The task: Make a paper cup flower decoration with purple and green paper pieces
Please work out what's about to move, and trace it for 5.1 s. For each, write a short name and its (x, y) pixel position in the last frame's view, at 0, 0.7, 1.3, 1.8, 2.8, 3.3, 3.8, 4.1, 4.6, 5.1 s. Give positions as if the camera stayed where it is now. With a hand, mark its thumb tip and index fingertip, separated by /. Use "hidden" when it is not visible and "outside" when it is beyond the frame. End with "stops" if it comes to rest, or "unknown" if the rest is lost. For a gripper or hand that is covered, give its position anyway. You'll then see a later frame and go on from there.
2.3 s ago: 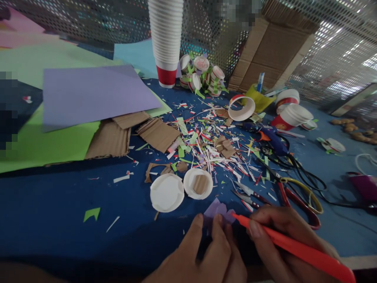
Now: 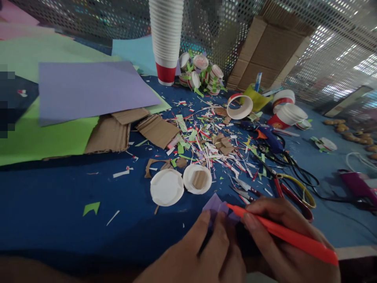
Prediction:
orange-red marker pen: (283, 233) (281, 233) (284, 236) (289, 239) (290, 236) (283, 233) (298, 233) (298, 229) (299, 230) (253, 189)
purple paper petal: (224, 208) (223, 208) (223, 209) (224, 208) (223, 209) (223, 209) (223, 210) (226, 213) (237, 235) (237, 235)
left hand: (232, 271)/(235, 249) (229, 273)/(235, 246) (228, 275)/(232, 247) (225, 273)/(232, 247) (226, 273)/(235, 243) (226, 273)/(237, 244) (228, 272)/(236, 248) outside/(239, 252) outside/(253, 268) (209, 170)/(201, 156)
right hand: (249, 213)/(247, 215) (247, 214)/(246, 214) (251, 215)/(250, 217) (253, 216)/(251, 220) (253, 213)/(251, 219) (247, 214)/(245, 216) (258, 210)/(255, 211) (263, 208)/(262, 207) (269, 209)/(271, 201) (256, 178)/(243, 171)

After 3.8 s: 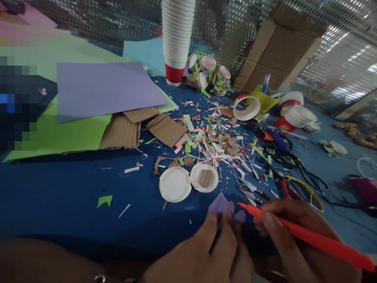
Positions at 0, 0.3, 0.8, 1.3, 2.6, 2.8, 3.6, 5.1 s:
orange-red marker pen: (306, 234) (306, 230) (307, 230) (260, 189) (243, 201) stops
small brown cardboard disc: (206, 178) (206, 178) (206, 178) (206, 178) (212, 159) (214, 159) (218, 153) (215, 129)
blue hot glue gun: (276, 139) (276, 139) (276, 139) (276, 139) (276, 139) (276, 139) (276, 139) (283, 135)
purple paper petal: (229, 208) (233, 212) (244, 234) stops
white paper cup bottom: (204, 178) (204, 178) (204, 178) (204, 178) (213, 165) (215, 166) hidden (197, 166)
left hand: (234, 269)/(241, 246) outside/(244, 250) outside/(259, 266) (218, 169)/(209, 154) (231, 179)/(226, 156) (230, 168)/(226, 147) (231, 167)/(229, 150) (227, 131)/(219, 133)
right hand: (265, 211)/(262, 211) (270, 208)/(268, 208) (276, 210)/(278, 202) (263, 179)/(249, 171) (225, 163)/(218, 160) (226, 163)/(219, 159) (234, 166)/(230, 165) (269, 135)/(268, 132)

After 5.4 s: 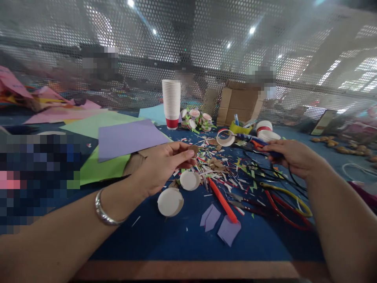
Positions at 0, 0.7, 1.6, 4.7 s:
blue hot glue gun: (266, 149) (284, 128) hidden (244, 153)
left hand: (197, 151)/(196, 153) (197, 151)/(194, 150) (199, 155)/(187, 151) (196, 151)/(185, 150)

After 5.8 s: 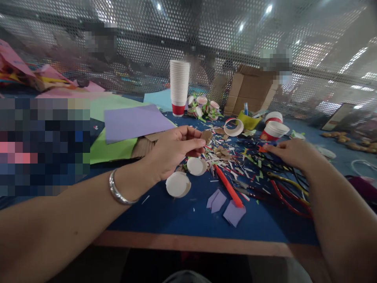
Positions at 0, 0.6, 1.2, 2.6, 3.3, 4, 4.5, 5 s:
small brown cardboard disc: (206, 137) (208, 139) (210, 141) (220, 155) (221, 158) (220, 163) stops
purple paper petal: (230, 211) (230, 211) (230, 214) (229, 167) (227, 166) (227, 173) (229, 176) (231, 179)
left hand: (208, 141)/(203, 140) (208, 144)/(204, 141) (210, 145)/(205, 143) (220, 162)/(218, 158) (226, 169)/(222, 163) (223, 174)/(220, 169) (222, 174)/(222, 160) (223, 173)/(227, 168)
right hand: (261, 144)/(278, 155) (231, 189)/(225, 191) (241, 219)/(238, 221) (221, 168)/(230, 163) (221, 169)/(230, 163) (221, 171)/(226, 174) stops

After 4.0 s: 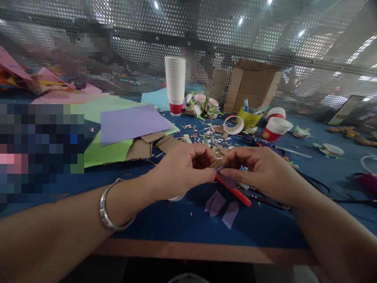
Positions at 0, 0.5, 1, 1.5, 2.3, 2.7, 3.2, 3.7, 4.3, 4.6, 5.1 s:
small brown cardboard disc: (217, 164) (219, 164) (219, 166) (219, 167) (218, 163) (212, 156) (215, 154) (215, 156) (215, 157) (217, 155) (219, 161)
purple paper petal: (224, 175) (227, 178) (229, 182) (228, 184) (226, 178) (224, 167) (225, 163) (227, 163) (227, 164) (234, 157) (234, 152)
left hand: (220, 176)/(217, 171) (220, 176)/(220, 161) (220, 175)/(225, 170) (221, 179)/(217, 174) (223, 174)/(217, 169) (217, 163)/(214, 151) (220, 163)/(215, 151) (215, 169)/(219, 154) (214, 164)/(217, 156) (219, 157)/(213, 156) (225, 167)/(218, 161)
right hand: (219, 173)/(224, 176) (220, 174)/(225, 176) (220, 174)/(223, 176) (219, 176)/(221, 177) (220, 172)/(222, 177) (226, 159)/(225, 163) (224, 160)/(225, 161) (224, 160)/(224, 158) (223, 160)/(225, 159) (236, 146)/(228, 158) (222, 164)/(224, 163)

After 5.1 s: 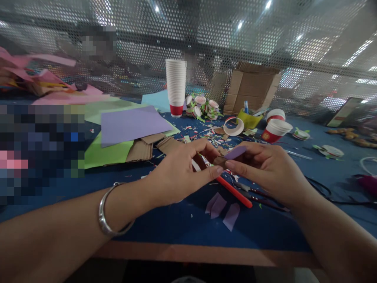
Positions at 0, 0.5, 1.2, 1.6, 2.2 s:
small brown cardboard disc: (220, 162) (214, 161) (210, 148) (208, 143) (203, 139)
blue hot glue gun: (267, 146) (267, 146) (267, 146) (272, 141) (276, 135)
purple paper petal: (234, 153) (220, 149) (206, 133) (201, 130) (195, 128)
left hand: (226, 168)/(219, 162) (218, 163)/(215, 157) (211, 147)/(206, 149) (207, 144)/(200, 145) (204, 140)/(196, 143)
right hand: (223, 164)/(225, 164) (221, 173)/(224, 174) (268, 148)/(271, 150) unknown

